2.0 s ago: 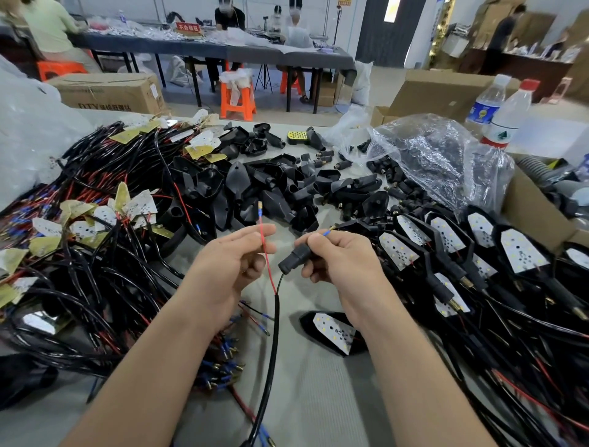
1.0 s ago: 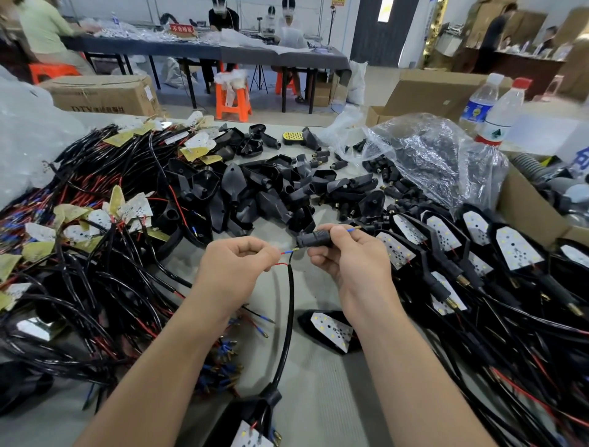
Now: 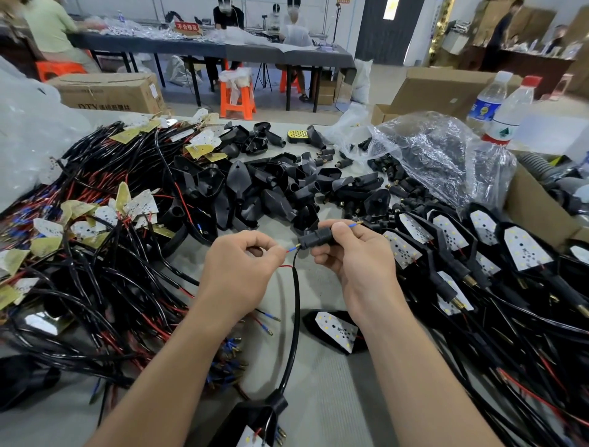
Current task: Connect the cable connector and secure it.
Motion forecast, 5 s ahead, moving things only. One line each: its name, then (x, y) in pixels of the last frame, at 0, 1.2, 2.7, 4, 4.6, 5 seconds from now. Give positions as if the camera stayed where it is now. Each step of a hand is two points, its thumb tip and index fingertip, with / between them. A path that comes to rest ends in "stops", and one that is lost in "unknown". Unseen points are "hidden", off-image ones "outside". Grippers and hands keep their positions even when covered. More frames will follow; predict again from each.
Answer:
black lamp housing with LED board and cable: (252, 424) (251, 427) (254, 433) (274, 307) (284, 258) (290, 264)
black cylindrical connector stem: (318, 238) (316, 234) (307, 242) (320, 232) (342, 227) (334, 235)
left hand: (282, 245)/(281, 250) (283, 239)/(284, 246) (294, 252)/(302, 247) (297, 255)/(318, 263) (288, 258)/(298, 266) (298, 256)/(304, 273)
right hand: (335, 229)/(320, 228) (334, 224)/(319, 222) (315, 230)/(302, 230) (332, 217)/(315, 226) (357, 207)/(347, 227) (343, 215)/(335, 225)

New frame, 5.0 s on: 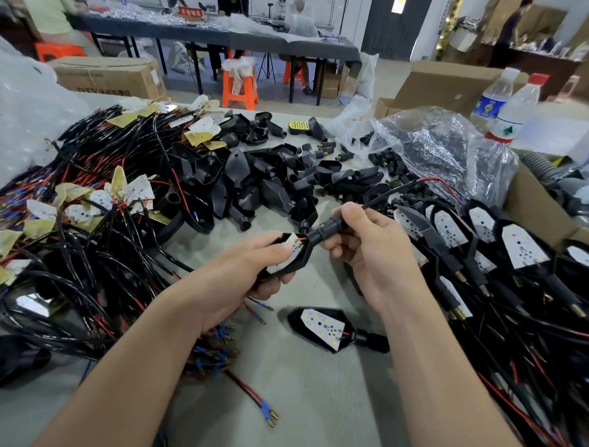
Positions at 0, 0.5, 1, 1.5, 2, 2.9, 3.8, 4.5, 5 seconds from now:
black lamp housing with LED board and cable: (285, 254) (273, 248) (274, 253) (268, 257) (283, 232) (286, 248) (309, 248) (274, 229) (401, 196)
black cylindrical connector stem: (331, 227) (322, 228) (319, 234) (318, 238) (325, 224) (322, 229) (347, 222) (313, 227) (433, 209)
left hand: (294, 246)/(300, 263) (279, 226)/(292, 252) (276, 235)/(296, 244) (275, 243)/(286, 260) (276, 229)/(276, 214) (270, 238)/(280, 247) (296, 246)/(310, 254) (257, 215)/(274, 230) (256, 218)/(271, 227)
right hand: (341, 206)/(333, 216) (328, 224)/(324, 212) (322, 231)/(324, 223) (312, 235)/(307, 230) (329, 219)/(331, 210) (325, 218)/(321, 199) (354, 207)/(365, 197) (304, 243)/(297, 217) (420, 218)/(431, 181)

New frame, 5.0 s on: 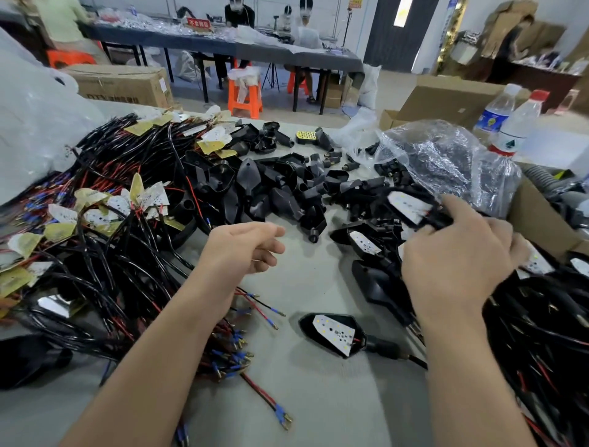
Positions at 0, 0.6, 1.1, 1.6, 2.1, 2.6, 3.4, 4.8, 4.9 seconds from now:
black lamp housing with LED board and cable: (410, 206) (428, 204) stops
black cylindrical connector stem: (441, 219) (454, 239) stops
LED board with black cable: hidden (156, 198) (284, 217) (296, 229) (360, 219) (358, 221) (356, 222) (361, 225) (374, 222)
left hand: (269, 226)/(284, 234) (193, 254)/(171, 216) (260, 243)/(276, 186) (295, 261)/(309, 253) (325, 261)/(322, 250) (306, 264)/(303, 260) (314, 246)/(321, 245) (285, 253)/(290, 261) (284, 247)/(289, 240)
right hand: (428, 228)/(438, 193) (298, 279)/(285, 264) (290, 241)/(274, 244) (302, 238)/(303, 232) (356, 217)/(359, 211) (340, 227)/(342, 221) (325, 232)/(325, 227) (335, 232)/(326, 228) (350, 227)/(343, 223)

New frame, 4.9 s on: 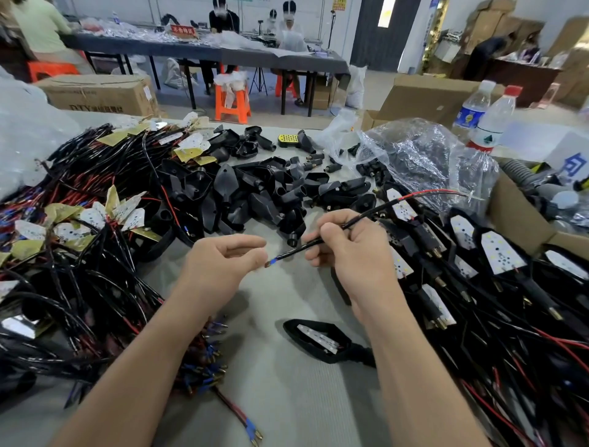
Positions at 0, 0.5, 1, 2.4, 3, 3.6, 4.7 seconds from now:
LED board with black cable: (348, 224) (336, 229) (330, 222) (321, 235) (229, 222) (249, 276) (228, 228)
black lamp housing shell: hidden hidden (269, 265) (300, 243) (321, 237) (293, 277) (287, 273)
left hand: (261, 253)/(265, 246) (304, 233)/(297, 241) (258, 281)/(254, 242) (208, 249)/(218, 235) (128, 235)/(124, 221) (226, 262)/(233, 235) (190, 218)/(213, 242)
right hand: (325, 231)/(317, 227) (332, 221)/(320, 212) (324, 223)/(311, 213) (301, 245)/(304, 219) (323, 241)/(315, 215) (292, 272)/(290, 279) (283, 258)/(276, 250)

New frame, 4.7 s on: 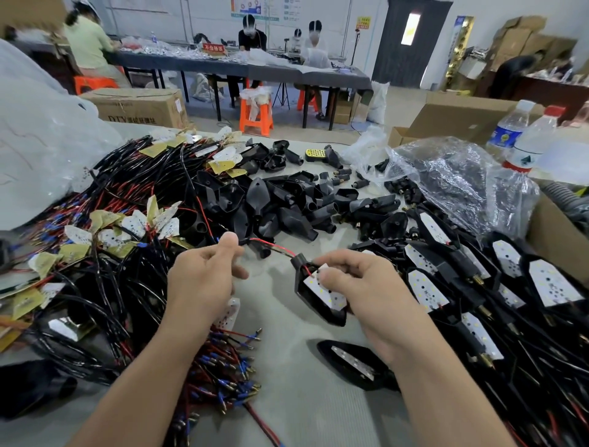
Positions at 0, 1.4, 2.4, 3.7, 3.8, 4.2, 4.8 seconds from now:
LED board with black cable: (262, 242) (332, 293) (329, 270) (292, 226) (291, 226) (288, 223) (267, 269)
black lamp housing shell: (320, 291) (303, 426) (284, 383) (296, 289) (295, 289) (296, 280) (308, 318)
left hand: (225, 230)/(245, 254) (326, 328)/(310, 344) (313, 316)/(298, 330) (282, 276)/(279, 270) (281, 272)/(277, 269) (281, 271)/(282, 283) (256, 238)/(274, 256)
right hand: (317, 276)/(310, 267) (381, 221)/(354, 230) (379, 221)/(365, 220) (291, 282)/(277, 276) (294, 285)/(275, 268) (298, 280)/(285, 255) (304, 324)/(281, 310)

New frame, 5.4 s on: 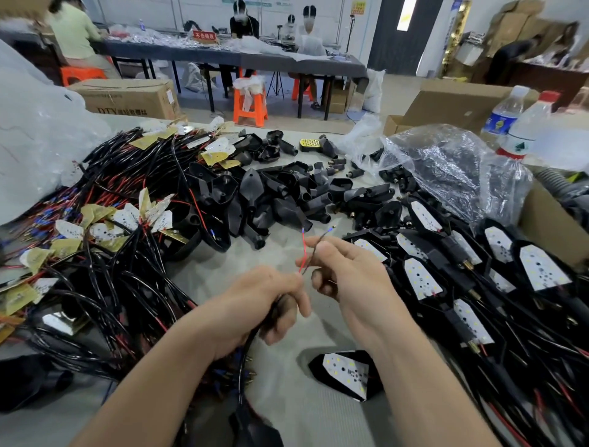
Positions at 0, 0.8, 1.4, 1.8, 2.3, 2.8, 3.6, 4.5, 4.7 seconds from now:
LED board with black cable: (248, 346) (250, 338) (239, 344) (240, 346) (230, 363) (223, 408) (222, 414) stops
black lamp housing shell: (255, 433) hidden hidden hidden hidden outside hidden outside hidden
black cylindrical connector stem: hidden hidden hidden hidden (333, 205) (329, 245) (329, 244) (318, 254) (319, 251)
left hand: (300, 277)/(306, 314) (288, 252)/(295, 251) (262, 251)/(266, 239) (267, 252)/(267, 240) (277, 257)/(278, 248) (290, 261)/(295, 254) (295, 274)/(301, 275) (297, 272)/(305, 265) (309, 271)/(305, 261)
right hand: (317, 248)/(300, 254) (288, 266)/(288, 283) (356, 221)/(355, 221) (353, 214)/(355, 214) (349, 195)/(334, 201) (341, 239)/(327, 234) (334, 244)/(328, 226) (324, 259)/(315, 237) (323, 257)/(318, 238)

